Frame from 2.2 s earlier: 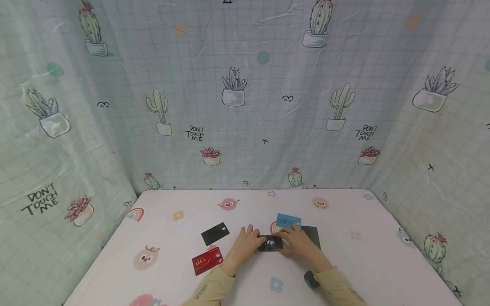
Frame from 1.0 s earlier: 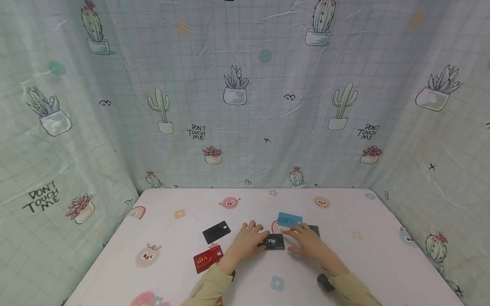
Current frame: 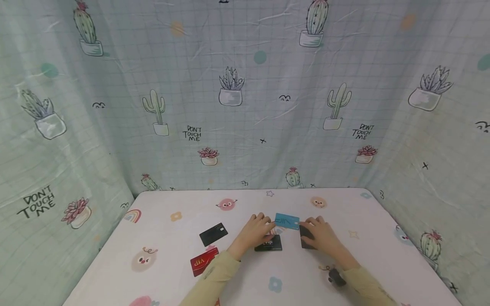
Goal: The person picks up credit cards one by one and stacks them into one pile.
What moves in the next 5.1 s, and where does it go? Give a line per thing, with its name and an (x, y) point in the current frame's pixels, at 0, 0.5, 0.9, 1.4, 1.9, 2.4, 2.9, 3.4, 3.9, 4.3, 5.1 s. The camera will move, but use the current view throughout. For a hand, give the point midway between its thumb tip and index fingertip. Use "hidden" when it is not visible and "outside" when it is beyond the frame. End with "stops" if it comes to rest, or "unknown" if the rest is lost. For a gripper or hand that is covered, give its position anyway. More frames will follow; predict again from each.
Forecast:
left hand: (272, 231) (275, 223) stops
right hand: (300, 231) (298, 226) (296, 225) (293, 224) (291, 225) (290, 225) stops

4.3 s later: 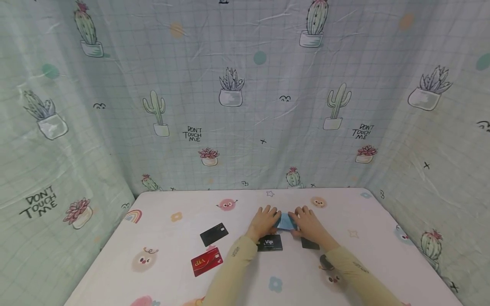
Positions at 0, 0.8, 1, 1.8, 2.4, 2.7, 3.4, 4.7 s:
blue card: (285, 221) (284, 223) (283, 224) (279, 228) (276, 234) (273, 236) (270, 240) (269, 242)
left hand: (278, 222) (277, 224) (277, 224) (272, 229) (268, 234) (265, 237) (260, 242) (260, 246)
right hand: (289, 223) (287, 225) (287, 226) (282, 231) (279, 237) (277, 240) (275, 243) (275, 245)

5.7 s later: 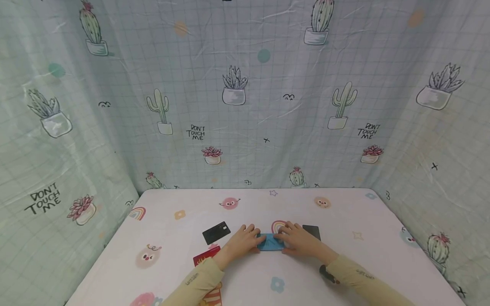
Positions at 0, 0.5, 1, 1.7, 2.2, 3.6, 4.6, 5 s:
left hand: (262, 246) (262, 247) (262, 247) (262, 247) (262, 246) (278, 250) (298, 237) (301, 237)
right hand: (276, 246) (276, 246) (276, 246) (277, 245) (280, 246) (304, 242) (310, 240) (309, 241)

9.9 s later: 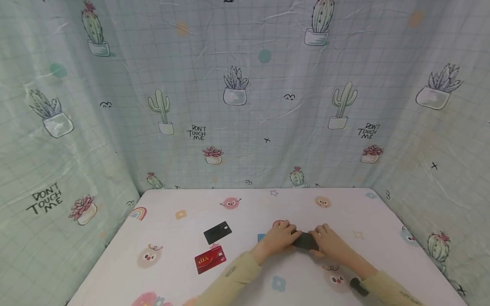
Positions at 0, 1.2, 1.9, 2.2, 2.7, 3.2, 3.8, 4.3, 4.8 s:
plain dark gray card: (305, 241) (292, 240) (284, 240) (281, 240) (276, 240) (275, 241) stops
left hand: (297, 242) (284, 241) (276, 241) (273, 240) (268, 241) (265, 242) stops
right hand: (309, 243) (298, 241) (290, 241) (287, 241) (284, 241) (282, 242) (279, 243) stops

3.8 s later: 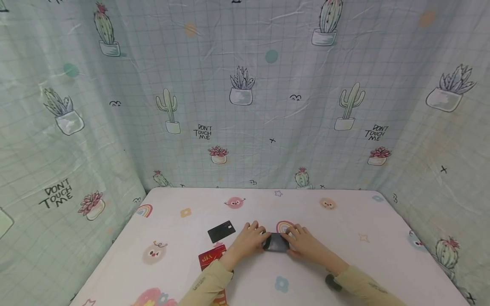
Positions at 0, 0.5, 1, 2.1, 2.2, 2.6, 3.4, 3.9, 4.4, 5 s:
left hand: (266, 243) (266, 243) (266, 244) (265, 245) (265, 244) (265, 245) (264, 244) (260, 245) (254, 244) (236, 250)

